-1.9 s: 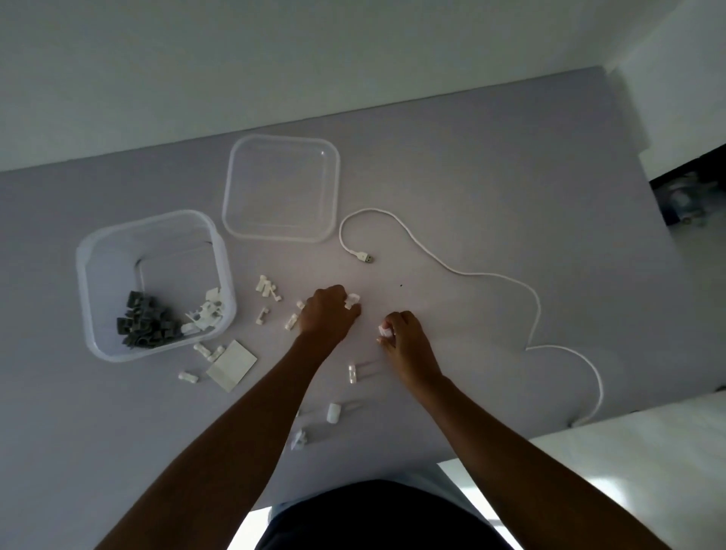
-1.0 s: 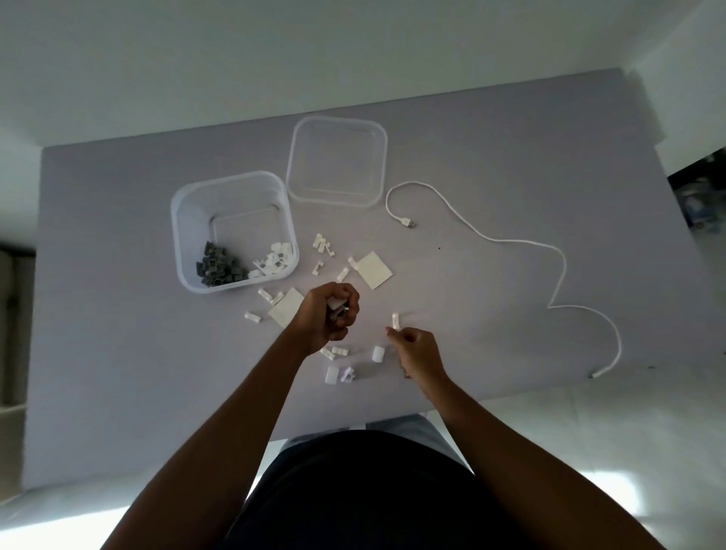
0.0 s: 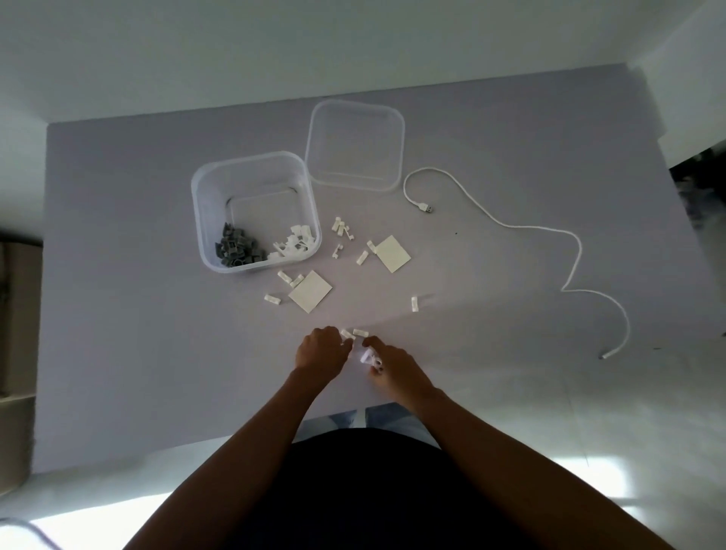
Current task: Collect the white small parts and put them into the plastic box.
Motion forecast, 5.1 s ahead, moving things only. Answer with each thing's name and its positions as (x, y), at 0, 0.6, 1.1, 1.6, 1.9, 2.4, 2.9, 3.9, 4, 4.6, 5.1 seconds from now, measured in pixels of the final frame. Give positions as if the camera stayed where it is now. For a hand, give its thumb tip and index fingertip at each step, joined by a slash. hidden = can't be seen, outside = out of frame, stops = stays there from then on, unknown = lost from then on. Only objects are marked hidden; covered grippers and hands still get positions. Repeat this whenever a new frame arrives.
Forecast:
handful of white plastic clips: hidden hidden (236, 225) (230, 194) (253, 205) (287, 230) stops
handful of white plastic clips: (371, 358) (372, 342) (306, 228) (280, 232) (283, 232) stops
bunch of narrow white parts: (341, 228) (341, 228) (341, 228) (341, 228) (341, 228) (341, 228) (341, 228) (333, 272) (332, 274) (330, 284) (334, 279)
left hand: (352, 336)/(336, 341) (337, 326)/(332, 330) (239, 223)/(249, 231) (234, 183)/(242, 194) (259, 199)/(265, 199) (271, 196)/(298, 218) (289, 211)/(291, 218) (278, 303)/(283, 270) (275, 304)/(288, 268) (277, 295)/(276, 289) (277, 301)/(277, 299)
right hand: (372, 363)/(365, 341) (362, 336)/(367, 336) (311, 234)/(304, 232) (268, 214)/(274, 226) (273, 239)/(276, 235) (314, 212)/(306, 214) (353, 237)/(340, 214) (334, 271)/(333, 265) (336, 273)/(331, 266) (334, 284)/(333, 280) (332, 281)/(334, 279)

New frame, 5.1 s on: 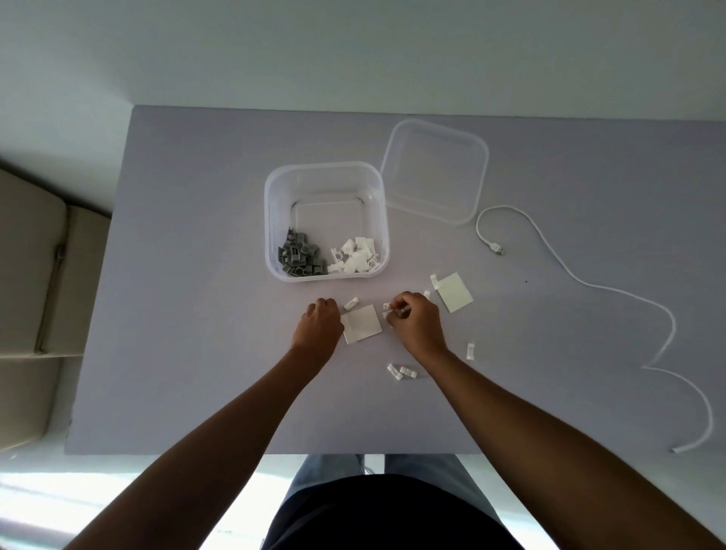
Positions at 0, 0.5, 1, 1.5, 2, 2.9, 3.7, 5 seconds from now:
bunch of narrow white parts: (391, 310) (396, 315) (421, 317) (429, 294) (427, 312) (418, 317) (428, 309) (485, 314)
bunch of narrow white parts: (337, 313) (337, 317) (343, 312) (348, 307) (353, 303) hidden (356, 305) (398, 285)
left hand: (329, 322)/(328, 319) (335, 324)/(341, 319) (364, 298)/(358, 287) (370, 299)/(359, 285) (356, 305)/(351, 298) (365, 307)/(356, 304) (360, 304)/(352, 309) (411, 292)/(407, 282)
right hand: (391, 314)/(393, 311) (398, 312)/(400, 310) (417, 295)/(407, 311) (425, 300)/(430, 284) (422, 318)/(429, 302) (417, 319)/(426, 319) (430, 306)/(431, 319) (480, 285)/(477, 308)

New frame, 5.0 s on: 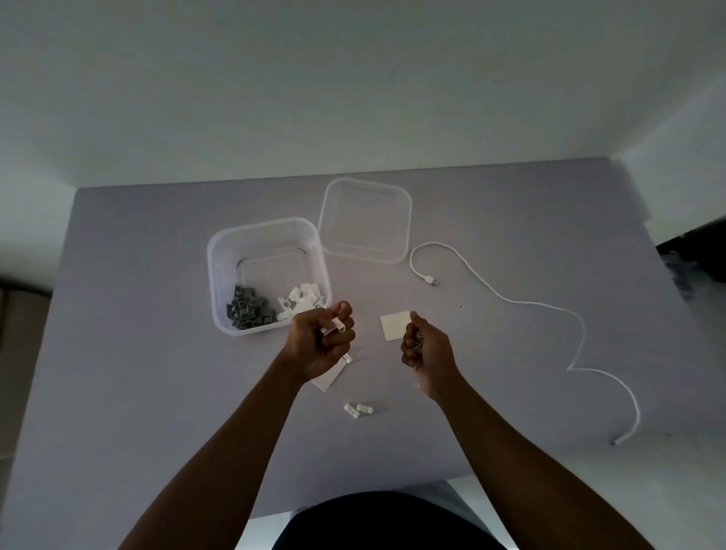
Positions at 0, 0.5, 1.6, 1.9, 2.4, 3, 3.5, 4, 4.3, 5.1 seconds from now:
bunch of narrow white parts: (416, 340) (445, 345) (420, 376) (414, 378) (390, 329) (348, 313) (357, 341) (392, 384) (396, 394) (415, 408)
bunch of narrow white parts: (335, 325) (351, 305) (342, 336) (334, 349) (345, 355) (336, 363) (342, 402) (347, 401) (343, 394) (361, 404)
left hand: (341, 330)/(339, 321) (371, 318)/(351, 311) (358, 307)/(345, 336) (343, 341)/(336, 355) (354, 354)/(337, 349) (341, 340)/(344, 354) (354, 407)/(348, 395) (339, 405)/(342, 419) (350, 386)/(330, 401) (361, 405)/(358, 394)
right hand: (409, 315)/(409, 336) (437, 324)/(438, 338) (410, 374)/(413, 376) (408, 363)/(409, 368) (374, 323)/(376, 333) (349, 310)/(352, 308) (357, 342)/(365, 343) (391, 387)/(394, 390) (399, 392)/(403, 400) (408, 390)/(406, 401)

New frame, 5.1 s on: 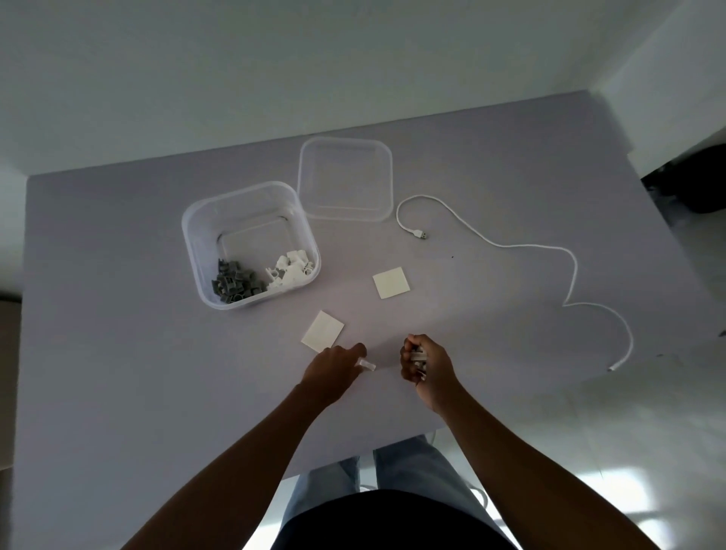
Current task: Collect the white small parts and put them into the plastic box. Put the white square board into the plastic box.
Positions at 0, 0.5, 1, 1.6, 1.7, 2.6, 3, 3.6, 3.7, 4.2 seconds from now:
white square board: (322, 331) (322, 331) (322, 331) (322, 331) (322, 331) (322, 331) (335, 332) (324, 343) (329, 336) (322, 301)
white square board: (391, 282) (391, 282) (391, 282) hidden hidden hidden (390, 281) (374, 297) stops
bunch of narrow white parts: (419, 359) (411, 338) (311, 250) (256, 241) (252, 238) (229, 243) stops
bunch of narrow white parts: (364, 363) (342, 318) (295, 283) (246, 247) (246, 246) (227, 245) stops
left hand: (364, 363)/(361, 353) (348, 318)/(343, 321) (244, 235)/(239, 249) (228, 235)/(227, 236) (226, 240)/(224, 236) (275, 237)/(274, 231) (322, 340)/(338, 304) (323, 332)/(325, 321) (324, 324)/(322, 325) (303, 284)/(300, 291)
right hand: (410, 341)/(409, 352) (401, 315)/(398, 325) (296, 219)/(288, 232) (251, 209)/(242, 226) (248, 204)/(238, 225) (298, 206)/(291, 213) (378, 295)/(403, 272) (377, 316)/(394, 300) (374, 313)/(392, 300) (369, 312)/(384, 298)

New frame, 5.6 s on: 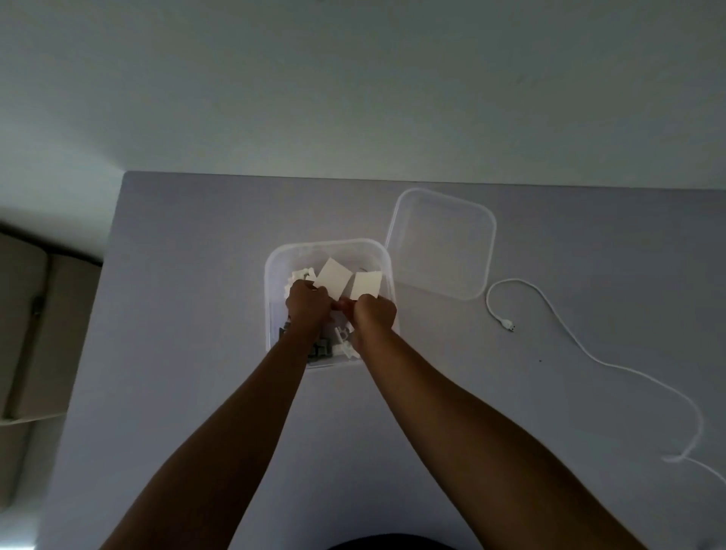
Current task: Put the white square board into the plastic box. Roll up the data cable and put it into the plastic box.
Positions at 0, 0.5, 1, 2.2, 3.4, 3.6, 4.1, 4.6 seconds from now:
white data cable: (641, 374) (641, 374) (641, 372) (668, 354) hidden hidden hidden hidden
left hand: (319, 292)/(322, 293) (378, 282)/(371, 276) (472, 327)/(476, 309) unknown
right hand: (355, 303)/(354, 299) (463, 313)/(456, 304) (505, 343)/(502, 346) unknown

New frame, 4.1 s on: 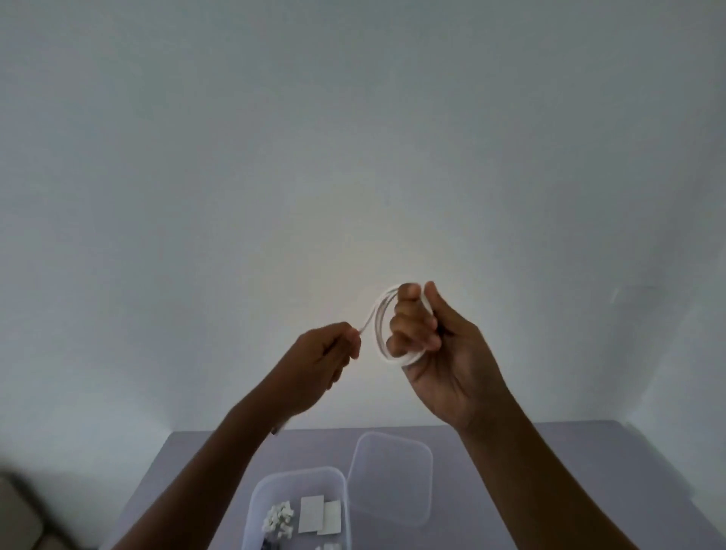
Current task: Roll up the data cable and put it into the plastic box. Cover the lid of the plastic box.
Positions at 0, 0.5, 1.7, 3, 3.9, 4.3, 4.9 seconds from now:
clear plastic lid: (390, 477) (390, 477) (390, 477) (390, 477) (390, 477) (392, 476) (363, 436)
white data cable: (399, 324) (389, 346) (378, 368) (304, 489) (300, 536) stops
left hand: (349, 336)/(352, 362) (369, 356)/(364, 359) (360, 357)/(374, 340) (292, 485)/(293, 485) (340, 452)/(339, 449) (370, 462)/(354, 458) (322, 429)/(314, 433)
right hand: (418, 284)/(405, 295) (383, 330)/(387, 355) (375, 370)/(370, 380) (308, 491)/(311, 492) (387, 466)/(388, 454) (420, 487)/(432, 484) (394, 436)/(409, 431)

